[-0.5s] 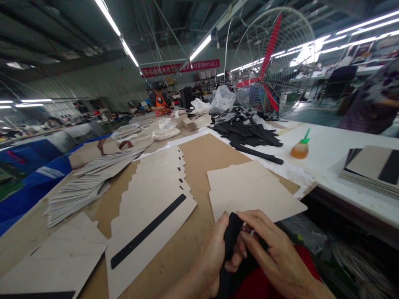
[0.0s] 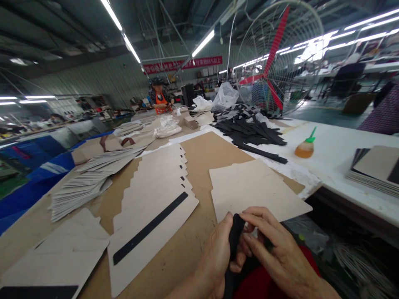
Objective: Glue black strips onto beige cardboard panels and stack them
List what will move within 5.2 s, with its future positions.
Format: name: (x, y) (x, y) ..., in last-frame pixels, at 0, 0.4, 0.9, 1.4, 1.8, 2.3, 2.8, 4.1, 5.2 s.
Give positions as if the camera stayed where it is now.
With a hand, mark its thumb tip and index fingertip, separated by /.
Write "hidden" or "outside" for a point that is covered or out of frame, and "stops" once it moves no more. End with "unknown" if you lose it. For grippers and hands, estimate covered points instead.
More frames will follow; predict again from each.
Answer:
black strip: (235, 237) (237, 237) (232, 237) (247, 245) (231, 213) (260, 220) (246, 211) (243, 205) (252, 205)
bunch of black strips: (232, 251) (235, 251) (227, 250) (229, 242) (212, 212) (228, 218) (210, 208) (214, 201) (217, 206)
left hand: (229, 210)/(248, 240) (236, 213)/(245, 233) (236, 215)/(238, 229) (244, 256)/(243, 250) (228, 221)/(225, 222) (242, 228)/(241, 232) (221, 212)/(215, 214) (227, 203)/(220, 205) (223, 208)/(224, 210)
right hand: (250, 235)/(238, 222) (250, 235)/(240, 220) (252, 230)/(249, 237) (267, 235)/(260, 237) (286, 191)/(286, 193) (290, 187)/(282, 189) (285, 194)/(285, 192) (279, 188)/(279, 187) (278, 190)/(279, 190)

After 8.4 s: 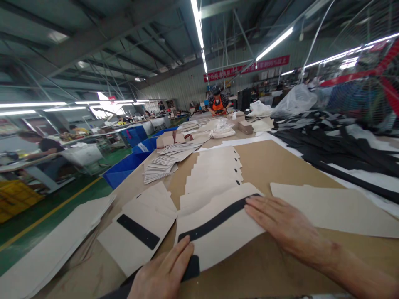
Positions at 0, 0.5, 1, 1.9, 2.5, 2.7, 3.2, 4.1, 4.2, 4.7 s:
beige cardboard panel: (330, 208) (320, 204) (330, 216) (332, 225) stops
black strip: (218, 219) (213, 230) stops
black strip: hidden hidden hidden (335, 247) (335, 241) (338, 243) (351, 248) (334, 227) (330, 223) (322, 219)
bunch of black strips: (189, 268) (226, 250) (268, 229) (303, 263) (311, 272) (312, 276) (320, 280) (294, 208) (289, 207) (285, 205)
right hand: (274, 226)/(247, 215) (328, 210)/(311, 207) (340, 238)/(314, 221) (369, 235)/(352, 235) (356, 237)/(346, 228) (361, 244)/(361, 239) (368, 253)/(372, 239) (391, 225)/(390, 222) (386, 223)/(386, 220) (371, 219)/(373, 217)

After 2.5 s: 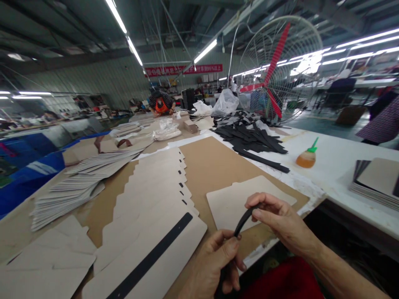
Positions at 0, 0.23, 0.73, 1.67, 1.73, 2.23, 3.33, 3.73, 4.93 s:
black strip: (243, 220) (244, 221) (250, 222) (247, 204) (246, 201) (244, 199) (246, 200) (251, 204) (246, 201)
bunch of black strips: (229, 257) (229, 262) (234, 263) (220, 200) (218, 200) (217, 198) (224, 200) (238, 218) (220, 205)
left hand: (237, 236)/(239, 240) (241, 236)/(240, 240) (241, 231)/(247, 241) (228, 212)/(223, 206) (227, 211)/(222, 206) (224, 206)/(220, 204) (224, 207)/(223, 206) (226, 229)/(232, 216) (217, 211)/(218, 208)
right hand: (252, 211)/(249, 206) (255, 216)/(256, 211) (257, 223)/(260, 209) (274, 190)/(275, 187) (273, 188)/(273, 186) (268, 188)/(269, 185) (267, 187)/(268, 185) (267, 188)/(268, 188) (268, 189)/(268, 188)

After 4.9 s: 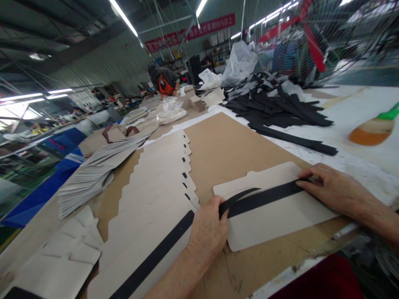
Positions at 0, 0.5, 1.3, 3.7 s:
black strip: (265, 198) (265, 198) (267, 196) (284, 221)
bunch of black strips: (229, 203) (230, 203) (234, 204) (164, 252)
left hand: (225, 210)/(227, 207) (225, 209)/(226, 206) (224, 211)/(230, 207) (163, 274)/(208, 267)
right hand: (299, 180)/(300, 178) (300, 181)/(300, 179) (300, 181)/(299, 181) outside/(244, 273)

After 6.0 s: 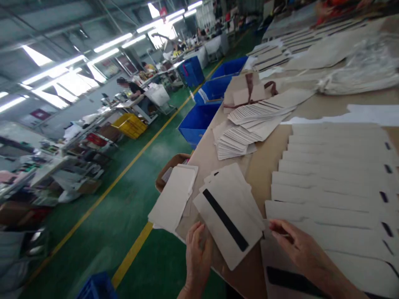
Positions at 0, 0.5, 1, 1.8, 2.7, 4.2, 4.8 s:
stack of plain beige panels: (174, 197) (174, 199) (175, 200) (176, 192) (194, 157) stops
stack of beige panels with black strips: (228, 216) (228, 216) (228, 216) (228, 216) (228, 216) (225, 219) (214, 233)
left hand: (205, 237)/(204, 226) (164, 194)/(160, 189) (173, 193)/(166, 186) (172, 189)/(171, 184) (193, 150)/(192, 148) (220, 200)/(212, 179) (192, 221)/(188, 205)
right hand: (274, 232)/(268, 225) (199, 204)/(201, 203) (186, 199)/(192, 191) (185, 182)/(194, 181) (203, 148)/(211, 148) (231, 186)/(234, 174) (229, 196)/(231, 188)

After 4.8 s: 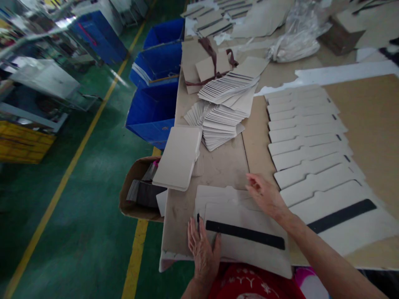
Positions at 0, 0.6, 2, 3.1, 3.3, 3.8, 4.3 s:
stack of beige panels with black strips: (242, 231) (238, 227) (236, 227) (235, 227) (233, 231) stops
left hand: (214, 234)/(201, 220) (212, 238)/(203, 222) (204, 236)/(199, 232) (203, 239)/(199, 236) (201, 239)/(197, 235) (195, 238)/(194, 233) (198, 240)/(196, 234)
right hand: (248, 188)/(245, 178) (283, 245)/(283, 238) (272, 229)/(271, 220) (269, 226)/(272, 224) (268, 233)/(270, 230) (266, 240)/(268, 237) (268, 237)/(270, 233)

